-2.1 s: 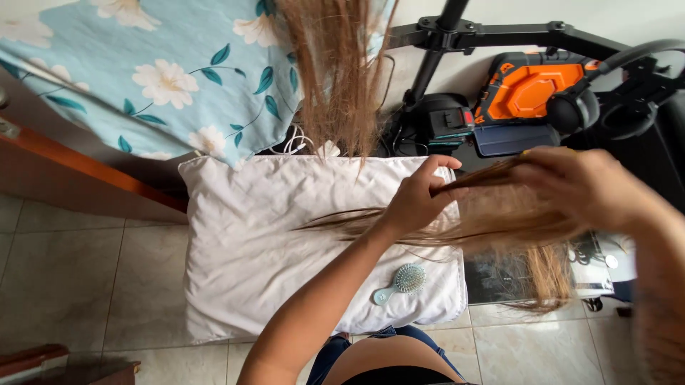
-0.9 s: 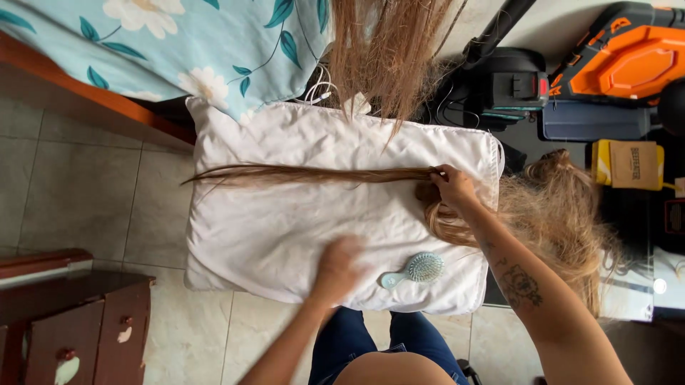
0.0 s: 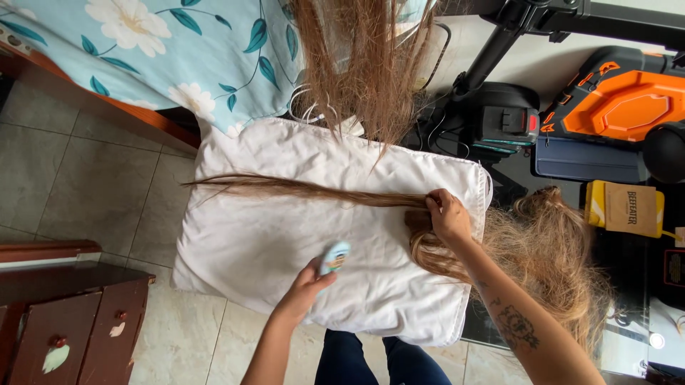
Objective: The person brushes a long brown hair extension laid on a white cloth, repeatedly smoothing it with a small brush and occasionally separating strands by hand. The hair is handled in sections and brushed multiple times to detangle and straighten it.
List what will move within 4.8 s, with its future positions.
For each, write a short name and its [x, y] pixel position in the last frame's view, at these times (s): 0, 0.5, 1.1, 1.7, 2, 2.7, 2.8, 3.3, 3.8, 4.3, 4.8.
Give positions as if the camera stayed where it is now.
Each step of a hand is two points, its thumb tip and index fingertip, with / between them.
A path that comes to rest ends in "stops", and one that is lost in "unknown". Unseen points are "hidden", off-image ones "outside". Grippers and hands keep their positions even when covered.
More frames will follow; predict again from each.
small light blue hairbrush: [334, 259] [388, 210] [271, 214] [164, 208] [268, 194] [193, 213] [298, 210] [311, 202] [303, 197] [299, 188] [312, 192]
left hand: [335, 276]/[336, 257] [395, 224]/[374, 212] [276, 223]/[258, 217] [158, 216]/[144, 213] [274, 198]/[267, 189] [212, 218]/[200, 217] [311, 228]/[301, 208] [326, 216]/[317, 199] [316, 215]/[308, 195] [314, 205]/[306, 189] [324, 210]/[320, 194]
right hand: [429, 198]/[431, 198] [425, 194]/[434, 197] [435, 189]/[435, 195] [439, 190]/[438, 193] [440, 189]/[439, 193] [440, 195]/[447, 195] [438, 191]/[440, 194] [440, 191]/[438, 195] [441, 191]/[439, 197] [443, 185]/[441, 190] [449, 190]/[446, 192]

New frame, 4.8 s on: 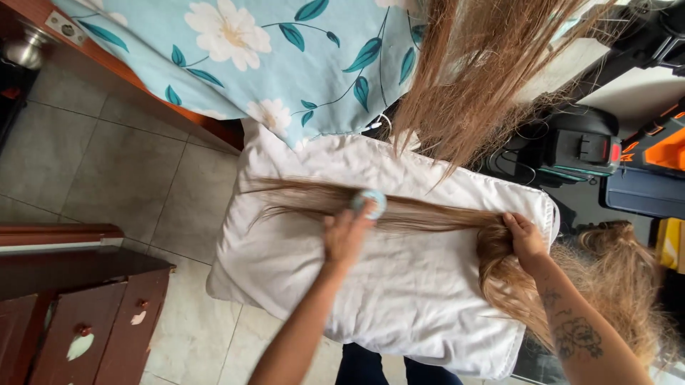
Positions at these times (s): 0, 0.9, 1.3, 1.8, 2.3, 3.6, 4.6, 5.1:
small light blue hairbrush: [369, 204] [352, 190] [446, 210] [238, 202] [212, 214] [361, 195] [276, 203] [425, 223]
long brown clip-in hair extension: [469, 219] [475, 217] [476, 223] [474, 219] [470, 215] [472, 228] [473, 234] [476, 227]
left hand: [373, 221]/[372, 205] [347, 209]/[347, 201] [441, 226]/[448, 207] [228, 204]/[239, 216] [211, 221]/[217, 226] [355, 204]/[357, 189] [276, 207]/[271, 198] [426, 240]/[428, 224]
right hand: [504, 212]/[498, 214] [503, 211]/[499, 213] [501, 214]/[496, 218] [507, 212]/[500, 216] [504, 218]/[501, 231] [507, 228]/[501, 234] [500, 227]/[494, 231] [502, 221]/[496, 224]

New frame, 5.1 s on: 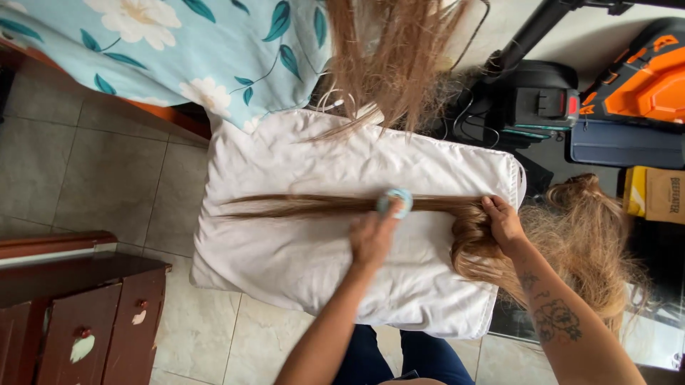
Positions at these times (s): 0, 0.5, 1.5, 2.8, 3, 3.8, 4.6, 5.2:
small light blue hairbrush: [394, 204] [186, 193] [240, 195] [345, 273] [345, 273] [345, 273] [298, 278] [392, 282]
long brown clip-in hair extension: [452, 204] [448, 210] [438, 208] [429, 238] [424, 254] [387, 272] [414, 289] [411, 283]
left hand: [399, 221]/[398, 204] [199, 205]/[179, 194] [239, 216]/[239, 206] [395, 215]/[395, 210] [368, 243]/[370, 215] [227, 181]/[212, 155] [299, 291]/[291, 274] [390, 295]/[388, 254]
right hand: [476, 196]/[472, 199] [483, 204]/[480, 208] [478, 202]/[475, 202] [459, 263]/[456, 253] [453, 269]/[450, 258] [413, 304]/[403, 294] [442, 315]/[435, 313] [432, 282]/[433, 293]

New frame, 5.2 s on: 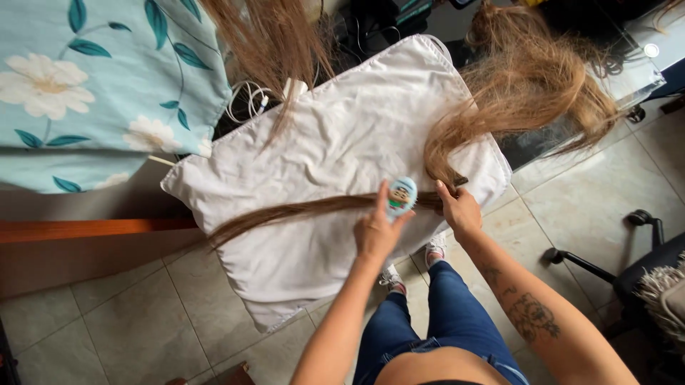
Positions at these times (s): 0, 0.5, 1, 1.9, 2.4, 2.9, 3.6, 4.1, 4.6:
small light blue hairbrush: [399, 199] [223, 251] [113, 295] [345, 209] [403, 184] [299, 204] [409, 165] [196, 235] [413, 165]
long brown clip-in hair extension: [424, 199] [419, 200] [441, 176] [442, 175] [442, 178] [442, 171] stops
left hand: [409, 213]/[382, 185] [246, 242]/[224, 248] [129, 300]/[109, 313] [334, 233]/[327, 216] [390, 208]/[391, 200] [306, 222]/[295, 208] [411, 189]/[409, 170] [197, 236]/[186, 234] [418, 186]/[414, 168]
right hand: [437, 182]/[447, 193] [450, 179]/[454, 180] [469, 157]/[478, 161] [469, 152]/[473, 154] [471, 151]/[476, 154] [471, 149]/[475, 152] [473, 147]/[478, 151] [472, 150]/[477, 157] [473, 147]/[479, 150]

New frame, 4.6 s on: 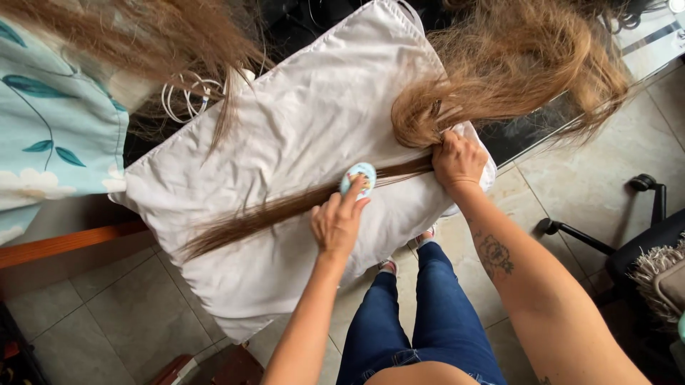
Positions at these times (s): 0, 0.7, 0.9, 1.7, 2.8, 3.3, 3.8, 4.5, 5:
small light blue hairbrush: [358, 182] [121, 284] [355, 173] [276, 196] [282, 195] [198, 280] [276, 237] [288, 241] [299, 245]
long brown clip-in hair extension: [409, 168] [407, 167] [407, 166] [405, 166] [402, 168] [393, 174] [412, 171] [447, 161] [455, 185]
left hand: [372, 197]/[365, 177] [140, 282]/[115, 281] [357, 195]/[343, 177] [282, 212]/[273, 197] [295, 221]/[288, 206] [196, 300]/[180, 289] [263, 233]/[261, 233] [426, 132]/[442, 131] [401, 85]/[396, 58]
right hand: [442, 140]/[448, 143] [444, 140]/[448, 147] [443, 142]/[447, 146] [447, 143]/[451, 143] [452, 143]/[456, 151] [434, 150]/[442, 148] [443, 136]/[436, 138] [459, 157]/[455, 162] [468, 192]/[465, 197]

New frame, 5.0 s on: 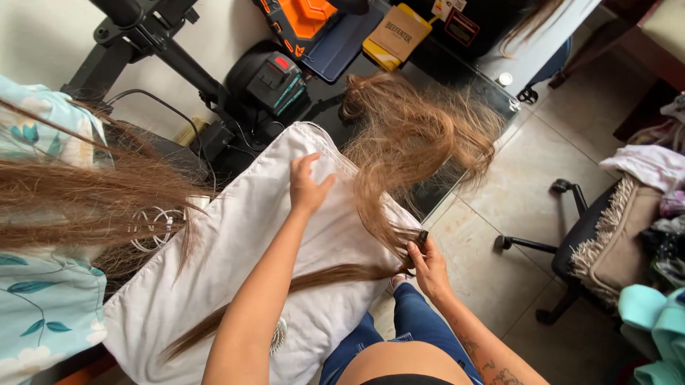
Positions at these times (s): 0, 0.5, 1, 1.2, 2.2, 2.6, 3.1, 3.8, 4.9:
long brown clip-in hair extension: [396, 244] [395, 248] [343, 255] [343, 255] [415, 251] [421, 264] [438, 265] [386, 220] [387, 235]
left hand: [332, 177]/[322, 158] [294, 229]/[299, 205] [327, 178]/[311, 175] [327, 187]/[312, 183] [400, 166]/[378, 173] [361, 207]/[373, 230] [346, 141]/[352, 138] [291, 240]/[291, 213] [373, 255]/[359, 218]
right hand: [412, 243]/[414, 246] [417, 244]/[410, 255] [393, 242]/[392, 253] [352, 268]/[370, 257] [429, 249]/[425, 251] [424, 280]/[422, 273] [453, 283]/[450, 290] [417, 214]/[424, 212] [418, 194]/[419, 196]

